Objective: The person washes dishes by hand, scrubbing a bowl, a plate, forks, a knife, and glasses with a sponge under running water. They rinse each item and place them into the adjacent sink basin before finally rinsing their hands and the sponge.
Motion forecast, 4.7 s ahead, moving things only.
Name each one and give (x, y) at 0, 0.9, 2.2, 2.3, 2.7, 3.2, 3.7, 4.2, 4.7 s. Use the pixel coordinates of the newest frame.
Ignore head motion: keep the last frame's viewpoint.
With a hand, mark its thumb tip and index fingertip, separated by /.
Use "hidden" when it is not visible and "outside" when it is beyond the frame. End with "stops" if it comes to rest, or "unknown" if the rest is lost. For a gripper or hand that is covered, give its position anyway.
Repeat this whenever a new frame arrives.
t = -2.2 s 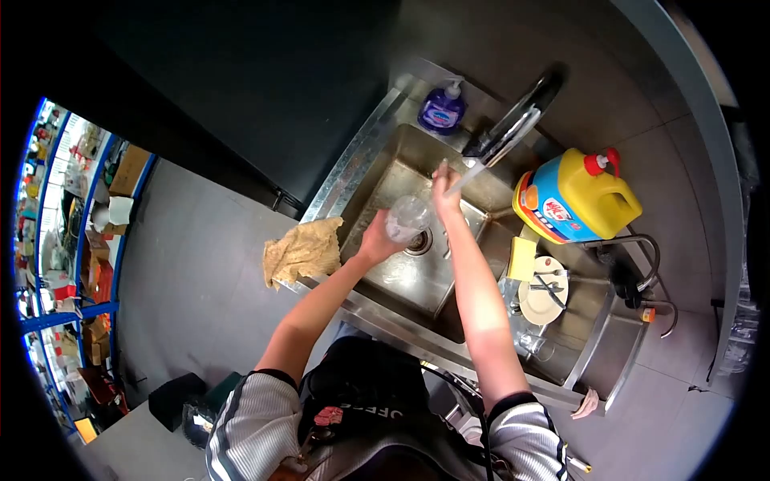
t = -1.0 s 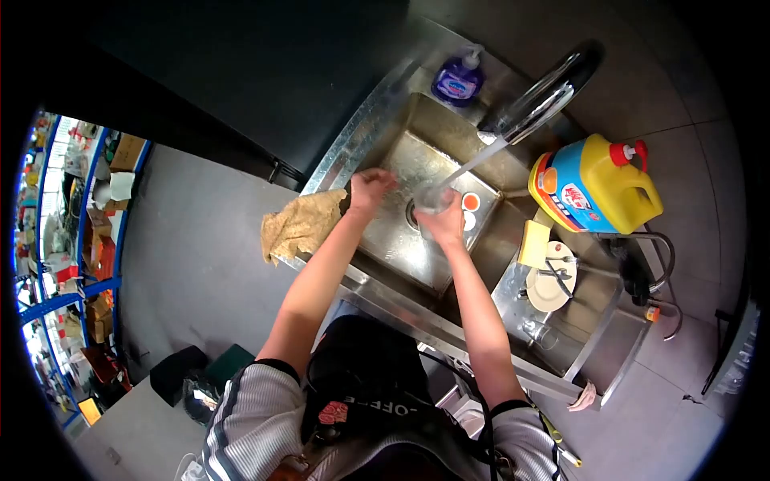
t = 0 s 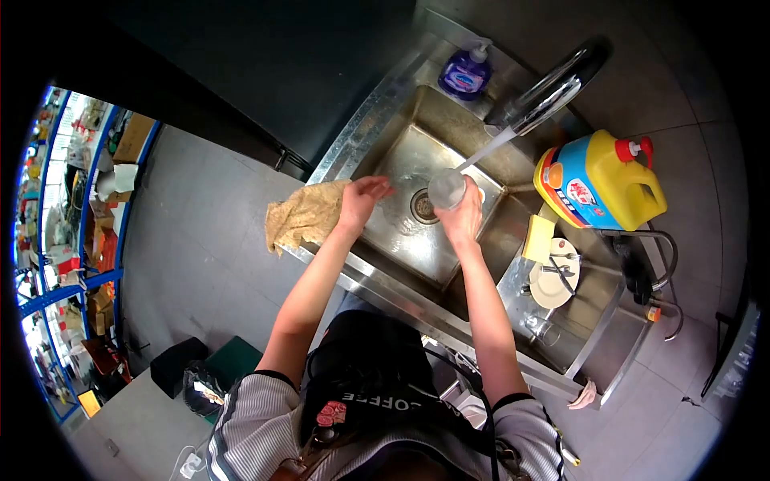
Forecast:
clear drinking glass: (448, 192) (451, 169) (435, 222) (439, 229) (435, 215) (439, 172) (428, 171) (472, 192) (442, 177)
left hand: (383, 184)/(387, 181) (367, 198)/(376, 199) (363, 202)/(371, 204) (363, 203)/(372, 204) (363, 204)/(372, 206) (361, 211)/(370, 210) (377, 213)/(384, 214) (453, 174)/(448, 181) (437, 175)/(429, 179)
right hand: (441, 207)/(467, 180) (438, 176)/(472, 160) (422, 215)/(437, 206) (424, 216)/(439, 213) (422, 199)/(435, 197) (426, 179)/(456, 158) (445, 156)/(442, 157) (484, 177)/(487, 180) (457, 164)/(454, 163)

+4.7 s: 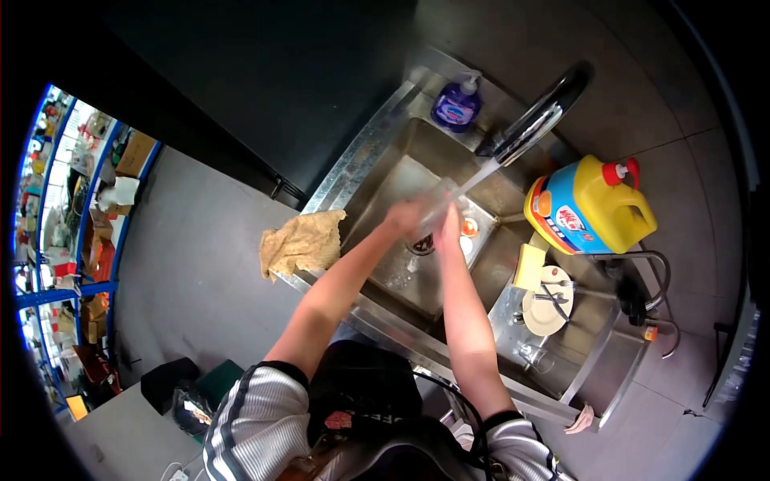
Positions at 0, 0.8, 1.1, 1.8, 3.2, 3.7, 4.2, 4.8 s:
clear drinking glass: (433, 208) (424, 233) (445, 191) (440, 211) (560, 357) (533, 340) (521, 343) (521, 343)
clear drinking glass: hidden hidden hidden (525, 302) (525, 302) (525, 302) (525, 302) (550, 320)
left hand: (429, 207)/(420, 211) (378, 217)/(382, 221) (371, 218)/(376, 223) (375, 230)/(380, 233) (468, 285)/(467, 290) (467, 293)/(467, 295) (463, 293)/(462, 297) (462, 306)/(465, 299)
right hand: (447, 196)/(445, 195) (414, 226)/(435, 207) (425, 197)/(462, 185) (420, 218)/(455, 204) (559, 352)/(579, 359) (529, 339)/(548, 342) (521, 341)/(553, 332) (544, 322)/(571, 321)

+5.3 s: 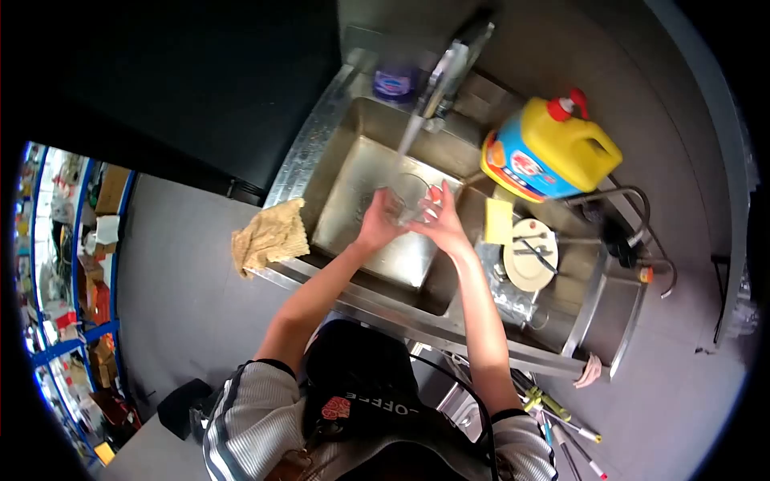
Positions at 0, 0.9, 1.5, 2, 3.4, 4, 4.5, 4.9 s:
clear drinking glass: (407, 200) (409, 184) (387, 192) (372, 166) (392, 205) (430, 256) (540, 292) (510, 271)
left hand: (415, 227)/(399, 193) (398, 167)/(394, 172) (341, 187)/(346, 190) (323, 195)/(331, 197) (319, 206)/(330, 210) (336, 212)/(343, 215) (377, 182)/(388, 186) (381, 160)/(389, 162)
right hand: (407, 226)/(447, 182) (416, 170)/(427, 173) (378, 203)/(405, 176) (358, 179)/(387, 149) (381, 212)/(404, 190) (409, 242)/(428, 244) (535, 297)/(565, 276) (499, 272)/(525, 269)

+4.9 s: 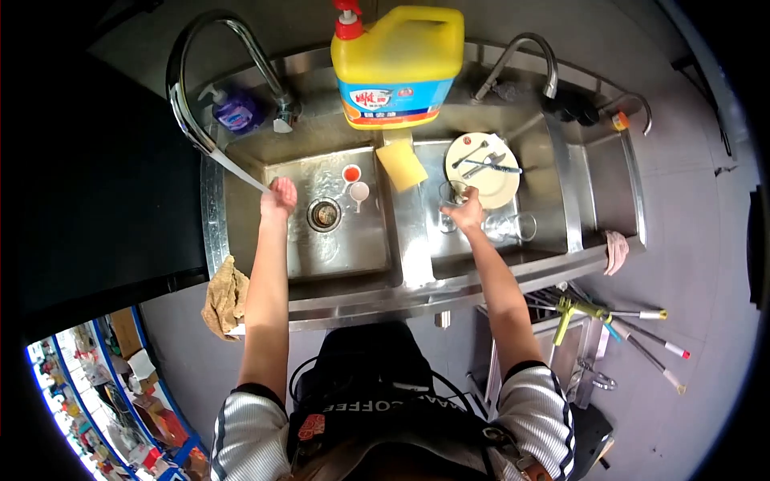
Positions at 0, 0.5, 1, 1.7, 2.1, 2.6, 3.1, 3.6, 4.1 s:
clear drinking glass: (452, 202) (446, 185) (406, 202) hidden hidden hidden hidden hidden hidden
small white measuring scoop: (351, 174) (351, 174) (351, 174) (351, 174) (292, 210) (292, 211) (290, 208) (296, 219) (289, 214)
left hand: (271, 183)/(278, 180) (280, 220)/(284, 219) (274, 239)/(278, 237) (249, 272)/(254, 270) (253, 268)/(258, 264) (250, 270)/(255, 269) (246, 274)/(251, 272) (250, 271)/(255, 270) (289, 201)/(292, 199)
right hand: (442, 209)/(469, 190) (430, 198)/(461, 179) (347, 197)/(348, 193) (342, 185)/(339, 189) (298, 217)/(302, 224) (298, 216)/(300, 223) stops

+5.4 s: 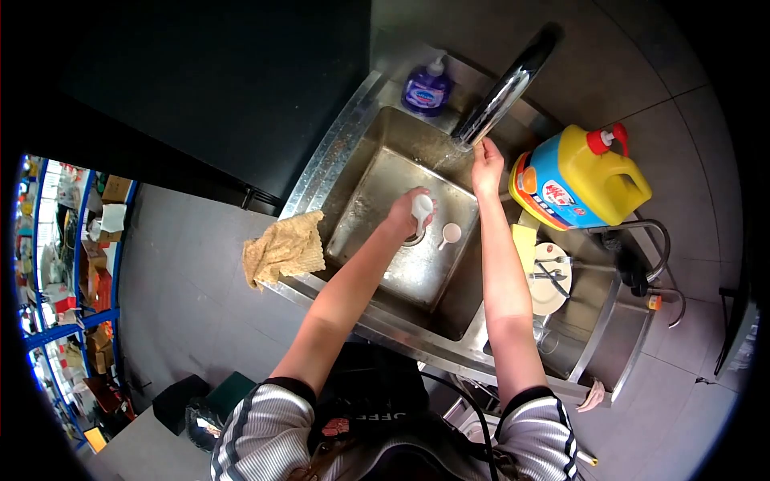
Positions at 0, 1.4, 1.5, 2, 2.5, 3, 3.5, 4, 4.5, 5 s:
small white measuring scoop: (422, 208) (430, 200) (429, 200) (417, 199) (384, 207) (366, 231) (348, 230) (346, 231) (373, 210) (452, 197)
small white measuring scoop: (451, 233) (451, 233) (451, 233) (451, 233) (452, 234) (400, 212) (386, 190) (386, 195) (417, 201) (462, 241)
left hand: (423, 189)/(430, 196) (425, 180)/(434, 185) (426, 180)/(433, 186) (421, 181)/(425, 188) (396, 221)/(379, 194) (382, 239)/(358, 221) (368, 239)/(348, 224) (364, 238)/(346, 227) (384, 208)/(381, 211) (451, 172)/(457, 189)
right hand: (475, 141)/(472, 138) (470, 139)/(471, 135) (468, 141)/(471, 135) (459, 229)/(465, 230) (439, 241)/(440, 242) (397, 221)/(396, 222) (401, 191)/(400, 192) (413, 171)/(400, 177) (430, 185)/(416, 185) (455, 237)/(456, 235)

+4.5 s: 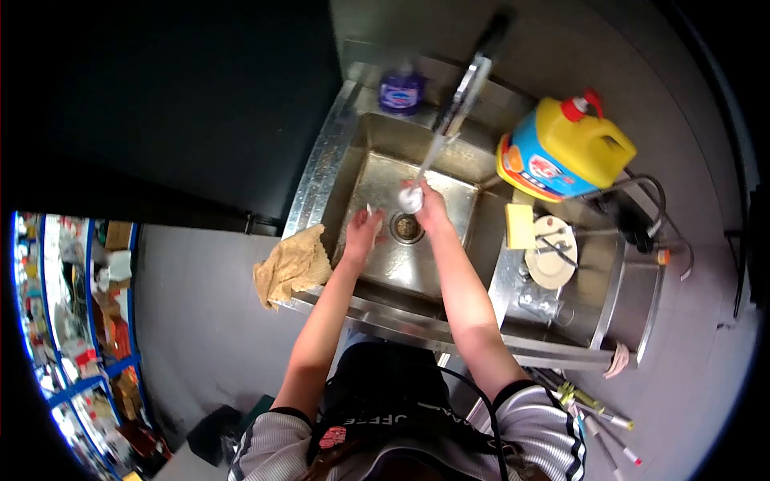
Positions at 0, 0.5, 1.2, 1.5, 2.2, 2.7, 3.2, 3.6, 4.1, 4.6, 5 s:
small white measuring scoop: (369, 214) (440, 189) (408, 238) hidden hidden hidden (402, 266) (402, 266) (402, 266) (402, 266) hidden
small white measuring scoop: (410, 198) (461, 229) (443, 253) hidden hidden hidden (445, 275) stops
left hand: (379, 211)/(378, 214) (437, 165)/(447, 180) (421, 223)/(415, 232) (417, 248)/(404, 250) (398, 275)/(391, 254) (409, 276)/(398, 258) (426, 200)/(425, 207) (428, 180)/(421, 190) (423, 176)/(422, 183) (408, 167)/(418, 164) (416, 149)/(419, 156)
right hand: (421, 181)/(407, 183) (452, 226)/(453, 224) (439, 253)/(443, 256) (432, 261)/(430, 262) (434, 246)/(437, 247) (396, 151)/(392, 166) (454, 136)/(453, 134) (452, 131)/(452, 130) (448, 131)/(449, 129) (417, 155)/(414, 158) (480, 193)/(480, 193)

